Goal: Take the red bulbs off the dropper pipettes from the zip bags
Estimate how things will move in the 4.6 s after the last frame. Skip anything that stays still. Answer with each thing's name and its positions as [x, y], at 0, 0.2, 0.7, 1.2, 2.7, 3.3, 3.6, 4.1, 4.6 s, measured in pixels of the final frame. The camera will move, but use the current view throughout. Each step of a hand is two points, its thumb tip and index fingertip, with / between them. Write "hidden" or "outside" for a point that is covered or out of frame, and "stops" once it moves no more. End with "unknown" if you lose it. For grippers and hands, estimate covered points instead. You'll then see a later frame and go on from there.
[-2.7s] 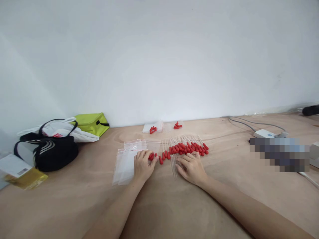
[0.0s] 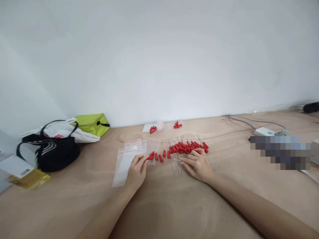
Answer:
red rubber bulb: [164, 153] [164, 153] [164, 153] [161, 151] [168, 169] [155, 157] [145, 150] hidden hidden
glass pipette tube: [164, 145] [164, 145] [164, 145] [161, 142] [177, 169] [179, 160] [178, 158] [177, 163] hidden
red rubber bulb: [168, 155] [168, 155] [168, 155] [168, 155] [168, 155] [168, 155] [168, 155] [168, 155] [162, 153]
left hand: [146, 160]/[150, 157] [149, 153]/[150, 149] [162, 156]/[160, 156] [161, 153]/[159, 155] [168, 168]/[169, 171] [154, 159]/[157, 158] [145, 152]/[145, 147] [159, 156]/[156, 156] [164, 153]/[162, 155]
right hand: [184, 162]/[179, 160] [183, 161]/[179, 160] [176, 168]/[176, 164] [178, 163]/[176, 157] [179, 169]/[175, 169] [183, 161]/[179, 160] [182, 158]/[180, 160] [172, 174]/[174, 161] [178, 160]/[177, 159]

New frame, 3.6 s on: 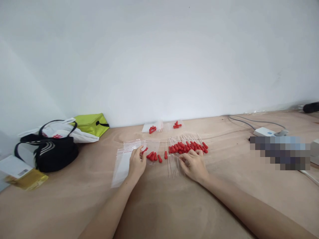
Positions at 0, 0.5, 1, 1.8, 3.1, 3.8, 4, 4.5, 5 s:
red rubber bulb: [166, 155] [166, 155] [161, 154] [168, 167] [168, 172] [144, 151] [142, 155] hidden hidden
glass pipette tube: [165, 146] [165, 146] [164, 146] [177, 167] [176, 173] [178, 160] [177, 160] [176, 164] hidden
left hand: [144, 152]/[145, 147] [158, 156]/[156, 156] [163, 153]/[161, 155] [166, 167]/[167, 168] [168, 171]/[169, 176] [143, 153]/[144, 148] [146, 153]/[145, 150] [155, 155]/[155, 153] [175, 150]/[171, 151]
right hand: [181, 159]/[179, 160] [171, 174]/[173, 162] [178, 161]/[177, 160] [174, 169]/[172, 164] [176, 173]/[175, 173] [182, 162]/[177, 160] [179, 162]/[178, 163] [177, 163]/[176, 160] [183, 156]/[181, 157]

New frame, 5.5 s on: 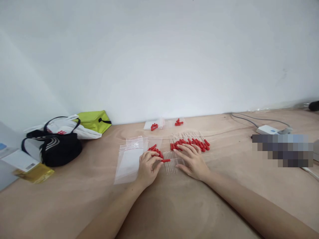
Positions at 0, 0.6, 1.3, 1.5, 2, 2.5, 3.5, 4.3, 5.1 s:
red rubber bulb: [166, 161] [170, 164] [170, 167] [165, 164] [143, 151] hidden hidden hidden hidden
glass pipette tube: [176, 159] [178, 164] [178, 166] [177, 165] [179, 155] [180, 160] hidden hidden hidden
red rubber bulb: hidden hidden hidden hidden hidden hidden [161, 162] [169, 166] [142, 147]
glass pipette tube: hidden hidden hidden hidden hidden hidden [171, 157] [178, 166] [180, 156]
left hand: [162, 161]/[162, 161] [171, 165]/[172, 162] [170, 166]/[172, 169] [162, 162]/[165, 164] [146, 148]/[145, 144] [158, 150]/[158, 150] [157, 165]/[158, 164] [170, 165]/[170, 168] [143, 148]/[141, 145]
right hand: [178, 164]/[175, 152] [178, 164]/[176, 163] [179, 166]/[178, 167] [181, 164]/[180, 166] [183, 157]/[177, 154] [182, 156]/[181, 155] [179, 163]/[174, 153] [179, 166]/[177, 167] [182, 157]/[177, 155]

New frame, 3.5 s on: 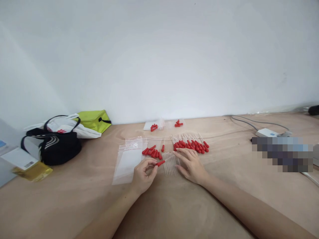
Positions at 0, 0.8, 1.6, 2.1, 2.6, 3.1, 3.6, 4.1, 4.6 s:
red rubber bulb: [160, 163] [169, 167] [141, 148] hidden hidden hidden hidden hidden hidden
glass pipette tube: [170, 158] [177, 167] [179, 157] [179, 161] hidden hidden hidden hidden hidden
red rubber bulb: [163, 148] [163, 148] [163, 148] [163, 148] [159, 148] [167, 164] [167, 169] [165, 169] [145, 146]
glass pipette tube: [163, 141] [163, 141] [163, 141] [163, 141] [165, 143] [176, 164] [176, 169] [176, 169] [180, 157]
left hand: [156, 166]/[157, 165] [169, 166]/[169, 169] [142, 148]/[140, 145] [161, 148]/[157, 148] [160, 150]/[159, 150] [168, 166]/[168, 164] [166, 168]/[169, 172] [161, 167]/[164, 171] [145, 147]/[144, 143]
right hand: [178, 165]/[173, 154] [178, 167]/[176, 168] [181, 158]/[176, 156] [182, 156]/[181, 155] [181, 158]/[179, 153] [177, 165]/[174, 164] [179, 168]/[178, 170] [182, 167]/[180, 170] [184, 159]/[179, 157]

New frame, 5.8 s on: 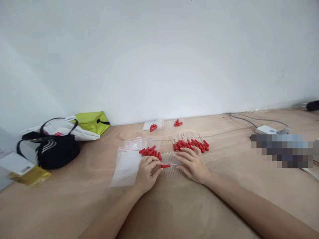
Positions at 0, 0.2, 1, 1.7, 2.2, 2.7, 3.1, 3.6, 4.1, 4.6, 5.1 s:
red rubber bulb: [165, 166] [168, 166] [168, 169] [143, 150] hidden hidden hidden hidden hidden hidden hidden
glass pipette tube: [176, 165] [178, 165] [176, 169] [182, 158] hidden hidden hidden hidden hidden hidden hidden
red rubber bulb: hidden hidden hidden hidden [175, 147] [161, 154] [168, 164] [170, 168] [170, 170] [165, 168] [146, 146]
glass pipette tube: hidden hidden hidden hidden [173, 139] [167, 144] [178, 165] [178, 168] [179, 170] [180, 167] [187, 158]
left hand: [162, 167]/[163, 166] [166, 168]/[168, 164] [168, 169]/[168, 173] [144, 147]/[142, 145] [180, 150]/[173, 149] [159, 156]/[158, 157] [165, 166]/[165, 164] [170, 167]/[168, 171] [169, 168]/[167, 173] [165, 167]/[164, 172] [146, 148]/[146, 142]
right hand: [178, 165]/[174, 157] [178, 165]/[175, 165] [180, 168]/[178, 171] [188, 159]/[185, 158] [181, 157]/[180, 157] [183, 157]/[181, 151] [178, 165]/[175, 162] [179, 168]/[178, 169] [179, 169]/[179, 170] [182, 167]/[182, 170] [190, 158]/[188, 160]

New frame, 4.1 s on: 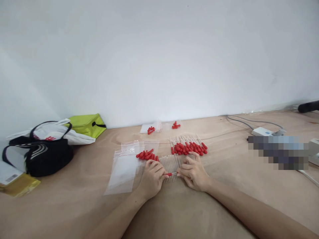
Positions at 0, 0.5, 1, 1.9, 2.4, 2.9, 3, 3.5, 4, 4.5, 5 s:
red rubber bulb: [169, 175] [163, 173] [144, 150] hidden hidden hidden hidden hidden hidden hidden hidden
glass pipette tube: [177, 174] [179, 171] [186, 162] hidden hidden hidden hidden hidden hidden hidden hidden
red rubber bulb: hidden hidden hidden [180, 147] [164, 154] [168, 168] [168, 168] [171, 168] [171, 174] [144, 153] [135, 154]
glass pipette tube: hidden hidden hidden [178, 139] [172, 146] [178, 169] [178, 169] [179, 168] [180, 173] [184, 159] [182, 163]
left hand: [168, 173]/[166, 178] [163, 172]/[163, 177] [144, 152]/[144, 146] [184, 147]/[184, 145] [160, 158]/[162, 156] [161, 167]/[165, 168] [162, 168]/[166, 167] [172, 169]/[173, 166] [171, 172]/[171, 176] [142, 156]/[145, 151] [138, 151]/[138, 149]
right hand: [178, 173]/[177, 174] [181, 171]/[181, 174] [189, 162]/[187, 164] [187, 156]/[186, 163] [184, 161]/[185, 146] [180, 169]/[176, 167] [180, 168]/[177, 169] [180, 168]/[176, 168] [180, 173]/[179, 175] [190, 162]/[184, 159] [182, 166]/[180, 162]

